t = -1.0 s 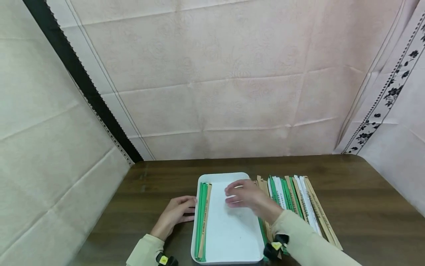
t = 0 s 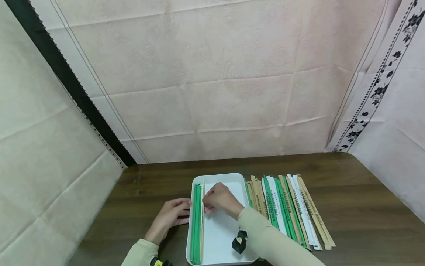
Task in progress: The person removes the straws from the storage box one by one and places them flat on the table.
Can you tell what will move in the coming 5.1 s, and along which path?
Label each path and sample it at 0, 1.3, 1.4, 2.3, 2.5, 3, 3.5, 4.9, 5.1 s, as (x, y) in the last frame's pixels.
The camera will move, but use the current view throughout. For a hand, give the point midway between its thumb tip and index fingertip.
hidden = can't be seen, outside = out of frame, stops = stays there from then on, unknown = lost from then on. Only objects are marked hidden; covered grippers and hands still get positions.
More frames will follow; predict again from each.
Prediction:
brown paper-wrapped straw: (203, 221) (261, 210) (260, 210) hidden hidden hidden hidden hidden hidden
green paper-wrapped straw: (197, 222) (197, 222) (197, 222) (197, 222) (197, 222) (197, 222) (197, 223) (269, 199) (283, 197)
right hand: (202, 202) (258, 190) (256, 191) (244, 181) (225, 184) (200, 202) (193, 205) (263, 181) (276, 181)

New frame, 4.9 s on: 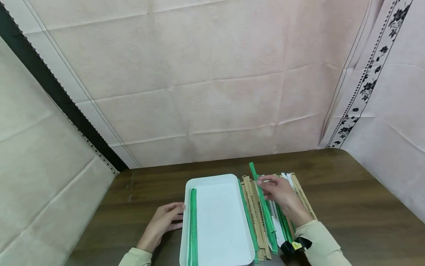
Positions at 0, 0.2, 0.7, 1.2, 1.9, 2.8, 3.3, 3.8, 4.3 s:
green paper-wrapped straw: (263, 199) (276, 197) (291, 201) (287, 202) stops
green paper-wrapped straw: (193, 226) (193, 226) (193, 226) (193, 226) (193, 226) (192, 227) (196, 221) (219, 207) (244, 198)
right hand: (257, 181) (269, 181) (287, 188) (287, 185) (218, 191) (192, 206) (195, 200) (216, 186) (240, 178)

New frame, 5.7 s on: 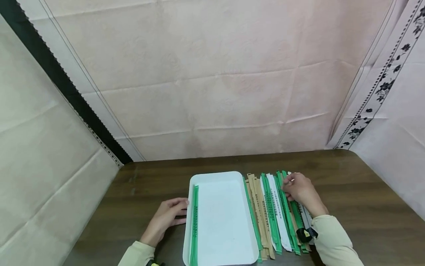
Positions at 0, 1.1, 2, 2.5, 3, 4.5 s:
green paper-wrapped straw: (195, 225) (195, 225) (196, 225) (193, 224) (196, 223) (284, 212)
right hand: (282, 186) (233, 181) (196, 203) (194, 205) (195, 204) (279, 189)

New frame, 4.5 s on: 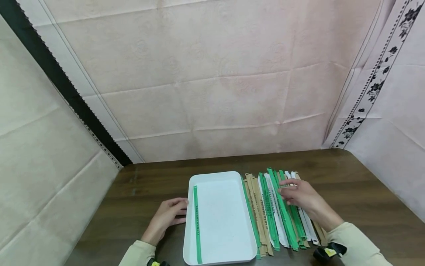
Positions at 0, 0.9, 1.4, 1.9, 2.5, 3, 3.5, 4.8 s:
green paper-wrapped straw: (282, 208) (318, 204) (317, 203) (318, 207) stops
right hand: (277, 187) (311, 187) (310, 187) (307, 181) (244, 184) (205, 199) (197, 205) (196, 200)

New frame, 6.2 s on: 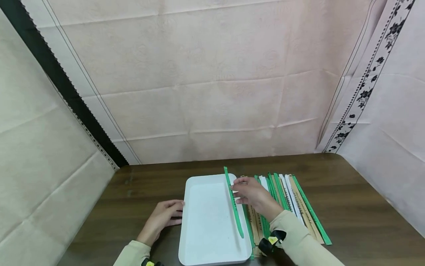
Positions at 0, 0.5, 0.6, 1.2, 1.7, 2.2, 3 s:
green paper-wrapped straw: (234, 202) (256, 199) (261, 201) (277, 208) stops
left hand: (183, 203) (183, 203) (183, 203) (183, 203) (183, 202) (184, 202) (189, 196)
right hand: (231, 186) (252, 183) (257, 185) (272, 189) (274, 191) (274, 189) (269, 182)

